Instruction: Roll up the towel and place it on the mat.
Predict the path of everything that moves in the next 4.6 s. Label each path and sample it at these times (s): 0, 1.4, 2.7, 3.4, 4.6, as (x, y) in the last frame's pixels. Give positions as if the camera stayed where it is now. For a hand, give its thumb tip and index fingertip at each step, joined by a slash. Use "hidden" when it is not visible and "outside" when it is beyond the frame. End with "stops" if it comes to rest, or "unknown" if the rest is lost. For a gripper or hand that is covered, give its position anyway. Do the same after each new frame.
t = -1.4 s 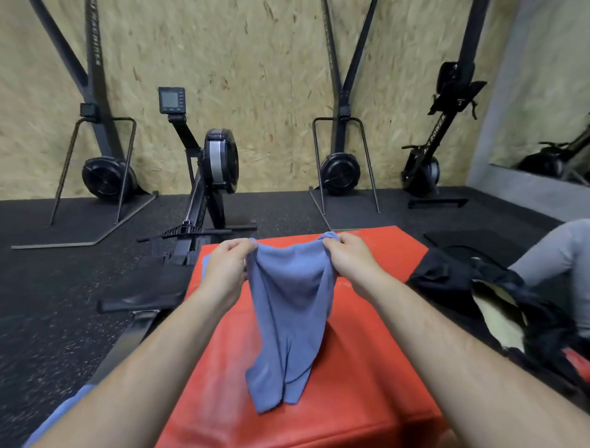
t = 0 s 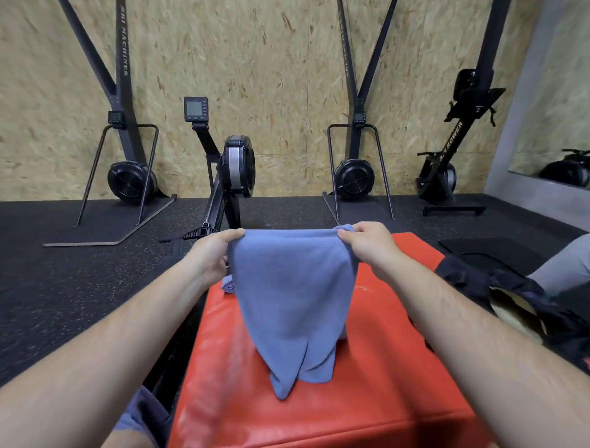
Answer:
blue microfiber towel: (293, 296) (300, 273) (304, 313) (302, 327) (301, 391)
left hand: (245, 234)/(246, 235) (211, 192)/(210, 175) (248, 314)/(248, 319) (272, 338)/(272, 328) (266, 326)/(267, 314)
right hand: (341, 232)/(343, 240) (382, 187)/(381, 169) (367, 327)/(365, 330) (331, 341)/(331, 327) (339, 325)/(332, 316)

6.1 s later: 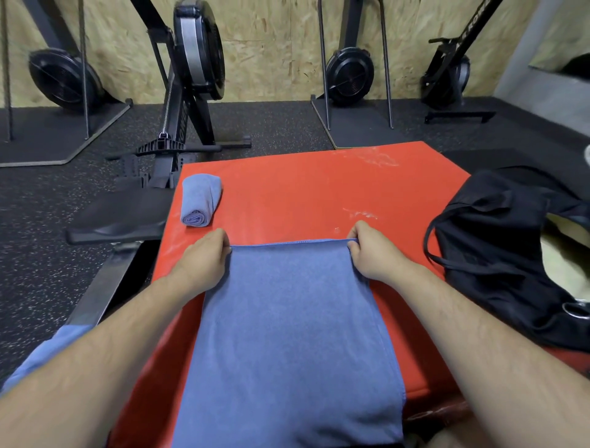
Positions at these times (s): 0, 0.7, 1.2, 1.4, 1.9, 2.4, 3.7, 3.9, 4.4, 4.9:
blue microfiber towel: (291, 337) (291, 343) (295, 199) (299, 126) (301, 270) (301, 316) (297, 277) (299, 278) (293, 279) (302, 269)
left hand: (224, 248)/(223, 251) (203, 240)/(203, 242) (167, 88)/(167, 91) (177, 81)/(176, 80) (218, 295)/(215, 298) (218, 298)/(211, 301) (233, 244)/(228, 236) (284, 258)/(283, 248) (258, 268)/(249, 246) (269, 264)/(277, 252)
right hand: (353, 241)/(353, 242) (385, 240)/(379, 240) (418, 89)/(410, 90) (436, 75)/(420, 73) (390, 293)/(382, 291) (396, 302)/(391, 302) (364, 238)/(372, 229) (319, 254)/(317, 233) (330, 265)/(339, 245) (283, 282)/(285, 277)

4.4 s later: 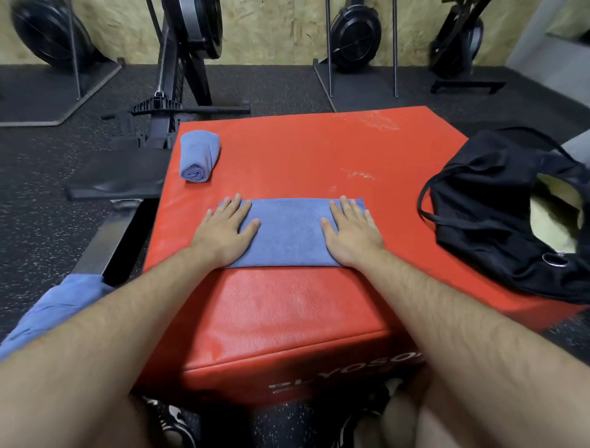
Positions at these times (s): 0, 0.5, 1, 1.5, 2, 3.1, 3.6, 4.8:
blue microfiber towel: (289, 233) (298, 222) (287, 229) (288, 238) (289, 234) (290, 230) (290, 229) (291, 217)
left hand: (256, 220)/(247, 200) (266, 216)/(274, 206) (264, 245)/(258, 239) (261, 302)/(261, 282) (250, 287)/(254, 279) (242, 262)/(262, 261) (257, 270)/(257, 269) (262, 262)/(262, 243)
right hand: (325, 219)/(335, 202) (279, 232)/(282, 228) (307, 244)/(304, 226) (318, 305)/(316, 284) (333, 299)/(320, 281) (342, 266)/(325, 270) (338, 273)/(327, 267) (333, 256)/(322, 243)

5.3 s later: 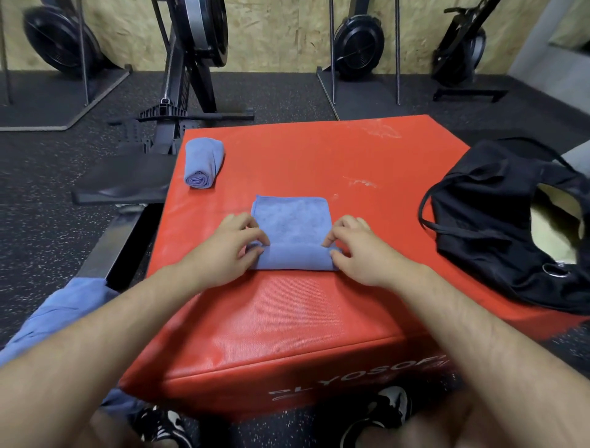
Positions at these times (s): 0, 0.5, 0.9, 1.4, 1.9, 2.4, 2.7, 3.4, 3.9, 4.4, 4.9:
blue microfiber towel: (292, 236) (293, 238) (296, 245) (296, 245) (301, 247) (294, 232) (294, 192) (267, 149) (246, 149) (231, 147) (227, 150)
left hand: (257, 247)/(267, 245) (267, 262)/(269, 246) (262, 244)/(278, 242) (280, 259)/(277, 239) (286, 244)/(289, 237) (289, 249)/(288, 215) (274, 202)/(268, 176) (252, 162)/(237, 157) (247, 166)/(235, 146) (223, 159)/(219, 149) (210, 165)/(200, 155)
right hand: (337, 252)/(325, 247) (323, 263)/(322, 248) (325, 249)/(313, 241) (318, 263)/(314, 237) (321, 239)/(307, 232) (303, 246)/(303, 221) (320, 200)/(327, 176) (284, 177)/(294, 153) (260, 177)/(263, 158) (236, 168)/(244, 157) (223, 162)/(232, 157)

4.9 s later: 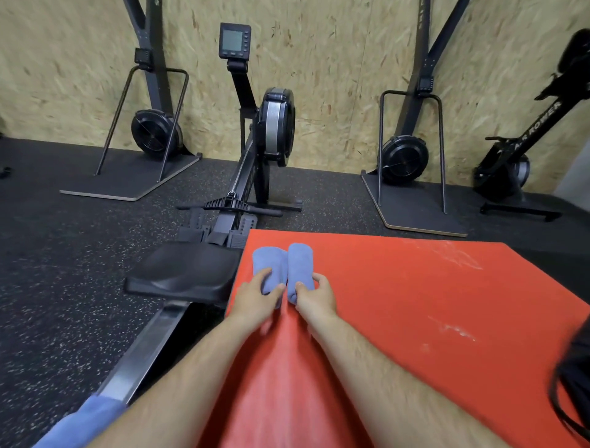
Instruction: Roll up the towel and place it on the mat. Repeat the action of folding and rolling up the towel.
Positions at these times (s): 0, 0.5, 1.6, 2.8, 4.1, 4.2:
blue microfiber towel: (83, 423) (83, 423) (83, 423) outside (339, 417) (339, 417)
left hand: (282, 286)/(270, 271) (276, 286)/(271, 282) outside/(113, 394) outside (334, 353)/(318, 346) (338, 377)/(318, 384)
right hand: (296, 285)/(305, 277) (301, 286)/(300, 290) (115, 443)/(130, 385) outside (426, 413)/(442, 439) (435, 437)/outside

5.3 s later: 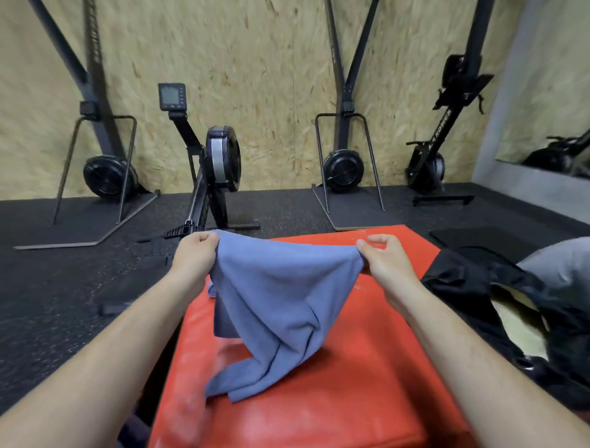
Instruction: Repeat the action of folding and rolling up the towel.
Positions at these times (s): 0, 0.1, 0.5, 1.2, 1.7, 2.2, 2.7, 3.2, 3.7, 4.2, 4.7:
blue microfiber towel: (281, 300) (280, 290) (290, 262) (303, 302) (296, 260) (299, 281) (299, 333) (299, 329) (302, 397) (301, 408) (299, 409)
left hand: (217, 238)/(214, 247) (211, 220)/(203, 232) (188, 141)/(199, 146) (213, 192)/(216, 176) (221, 183)/(224, 189) (233, 270)/(236, 274) (244, 345)/(237, 367) (282, 345)/(278, 335) (285, 373)/(280, 354) (252, 347)/(250, 334) (246, 332)/(241, 333)
right hand: (358, 241)/(365, 241) (361, 219)/(361, 220) (380, 148)/(375, 163) (401, 186)/(397, 173) (371, 185)/(368, 188) (367, 278)/(363, 281) (360, 351)/(371, 365) (322, 350)/(325, 335) (320, 389)/(322, 369) (337, 346)/(331, 328) (343, 334)/(343, 324)

